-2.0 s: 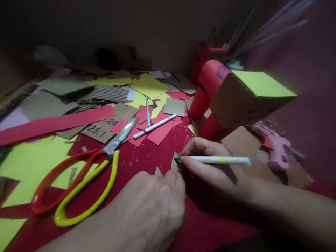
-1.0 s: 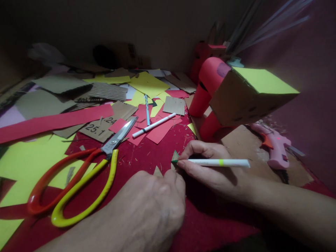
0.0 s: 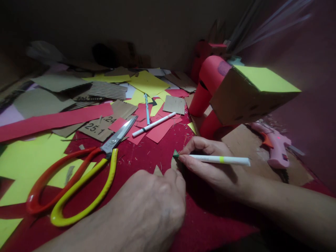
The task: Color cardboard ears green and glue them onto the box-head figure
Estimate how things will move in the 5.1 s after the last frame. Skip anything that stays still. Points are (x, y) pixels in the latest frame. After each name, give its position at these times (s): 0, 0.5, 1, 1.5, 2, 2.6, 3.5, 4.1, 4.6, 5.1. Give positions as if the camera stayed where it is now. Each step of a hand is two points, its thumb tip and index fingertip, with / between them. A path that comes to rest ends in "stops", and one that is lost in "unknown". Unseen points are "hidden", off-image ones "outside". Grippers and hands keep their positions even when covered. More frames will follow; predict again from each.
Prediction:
white marker with green tip: (212, 159) (212, 157) (213, 156) (213, 156) (214, 159) (213, 160) (213, 162) (213, 167) (214, 165) (214, 170)
left hand: (161, 198)/(179, 181) (161, 199)/(178, 184) (161, 201)/(177, 186) (161, 201)/(179, 183) (162, 199)/(180, 178) (160, 203)/(179, 183) (163, 195)/(176, 186) (164, 194)/(174, 191) (163, 192)/(176, 183) (162, 193)/(172, 194)
right hand: (183, 157)/(185, 161) (183, 155)/(185, 158) (183, 154)/(184, 158) (184, 153)/(185, 157) (184, 157)/(186, 162) (182, 159)/(185, 164) (182, 164)/(185, 166) (183, 171)/(185, 171) (184, 167)/(186, 166) (184, 173)/(184, 171)

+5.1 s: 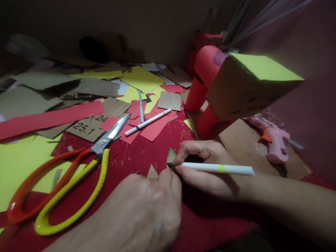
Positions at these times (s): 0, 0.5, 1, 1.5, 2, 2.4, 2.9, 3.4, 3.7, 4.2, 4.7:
white marker with green tip: (211, 168) (213, 161) (214, 156) (214, 156) (216, 158) (211, 164) (211, 165) (212, 164) (211, 160) stops
left hand: (157, 194)/(168, 194) (158, 193)/(170, 189) (163, 195)/(174, 183) (172, 197)/(180, 179) (171, 199)/(178, 178) (172, 205)/(173, 200) (172, 203)/(175, 198) (173, 202)/(175, 195) (171, 198)/(174, 199) (172, 199)/(174, 194) (172, 202)/(175, 193)
right hand: (180, 172)/(180, 170) (180, 168)/(180, 166) (179, 157)/(179, 154) (179, 157)/(179, 155) (183, 164)/(183, 164) (180, 169)/(180, 168) (179, 171)/(178, 171) (180, 173)/(178, 173) (180, 170)/(178, 169) stops

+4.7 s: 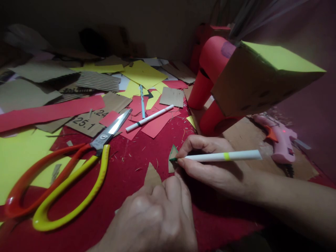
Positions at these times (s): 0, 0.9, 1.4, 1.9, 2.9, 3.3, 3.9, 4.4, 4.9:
white marker with green tip: (215, 157) (215, 156) (215, 156) (215, 155) (218, 158) (220, 153) (227, 154) (227, 154) (221, 159)
left hand: (173, 200)/(176, 191) (176, 197)/(177, 192) (173, 196)/(175, 190) (179, 197)/(177, 191) (178, 198)/(178, 185) (175, 197)/(183, 176) (172, 195)/(181, 179) (172, 195)/(182, 179) (173, 195)/(178, 190)
right hand: (182, 165)/(183, 166) (182, 165)/(183, 164) (183, 164)/(182, 163) (184, 167)/(182, 165) (184, 162)/(182, 162) (187, 155)/(186, 157) (187, 155)/(187, 155) (187, 157)/(186, 155) (186, 170)/(186, 171)

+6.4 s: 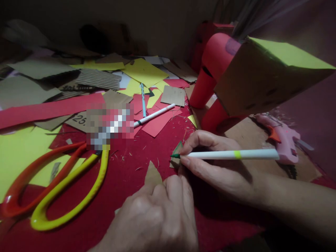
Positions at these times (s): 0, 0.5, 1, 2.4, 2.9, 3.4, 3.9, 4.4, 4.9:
white marker with green tip: (225, 155) (229, 158) (221, 160) (220, 158) (220, 157) (222, 156) (220, 160) stops
left hand: (177, 197)/(179, 184) (177, 194)/(179, 189) (178, 194)/(179, 191) (172, 193)/(177, 182) (171, 192)/(177, 180) (172, 192)/(183, 173) (173, 193)/(179, 181) (175, 194)/(179, 184) (175, 195)/(178, 188)
right hand: (182, 159)/(185, 160) (185, 162)/(188, 163) (184, 169)/(183, 171) (182, 163)/(183, 166) (184, 164)/(183, 165) (188, 158)/(186, 160) (185, 165)/(182, 166) stops

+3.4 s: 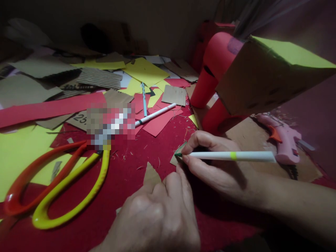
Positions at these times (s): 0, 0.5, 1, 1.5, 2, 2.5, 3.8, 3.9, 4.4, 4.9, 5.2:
white marker with green tip: (224, 155) (222, 159) (222, 160) (222, 160) (225, 153) (222, 160) (225, 156) (226, 154) (220, 162) (227, 154) (225, 151)
left hand: (173, 191)/(184, 172) (174, 192)/(180, 181) (176, 193)/(180, 183) (176, 194)/(179, 187) (175, 193)/(185, 176) (177, 192)/(178, 185) (175, 196)/(176, 190) (177, 196)/(176, 187) (175, 196)/(182, 184) (175, 199)/(180, 183) (171, 200)/(180, 177)
right hand: (189, 157)/(187, 159) (186, 164)/(183, 166) (185, 164)/(183, 167) (184, 163)/(183, 166) (190, 157)/(187, 159) (185, 163)/(183, 164) (184, 162)/(185, 165) (186, 159)/(188, 161) (183, 167)/(182, 168) (187, 158)/(188, 161) (186, 157)/(189, 160)

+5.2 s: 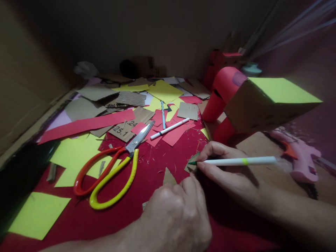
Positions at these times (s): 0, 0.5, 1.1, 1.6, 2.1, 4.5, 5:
white marker with green tip: (233, 162) (234, 162) (232, 162) (229, 157) (226, 155) (228, 164) (226, 168)
left hand: (186, 201)/(194, 183) (186, 199)/(197, 180) (187, 200)/(194, 187) (185, 204)/(189, 200) (183, 202)/(188, 197) unknown
right hand: (199, 164)/(202, 167) (201, 166)/(201, 166) (201, 168)/(202, 170) (198, 164)/(201, 165) (199, 161)/(203, 166) (197, 169)/(199, 173) (196, 173)/(198, 178)

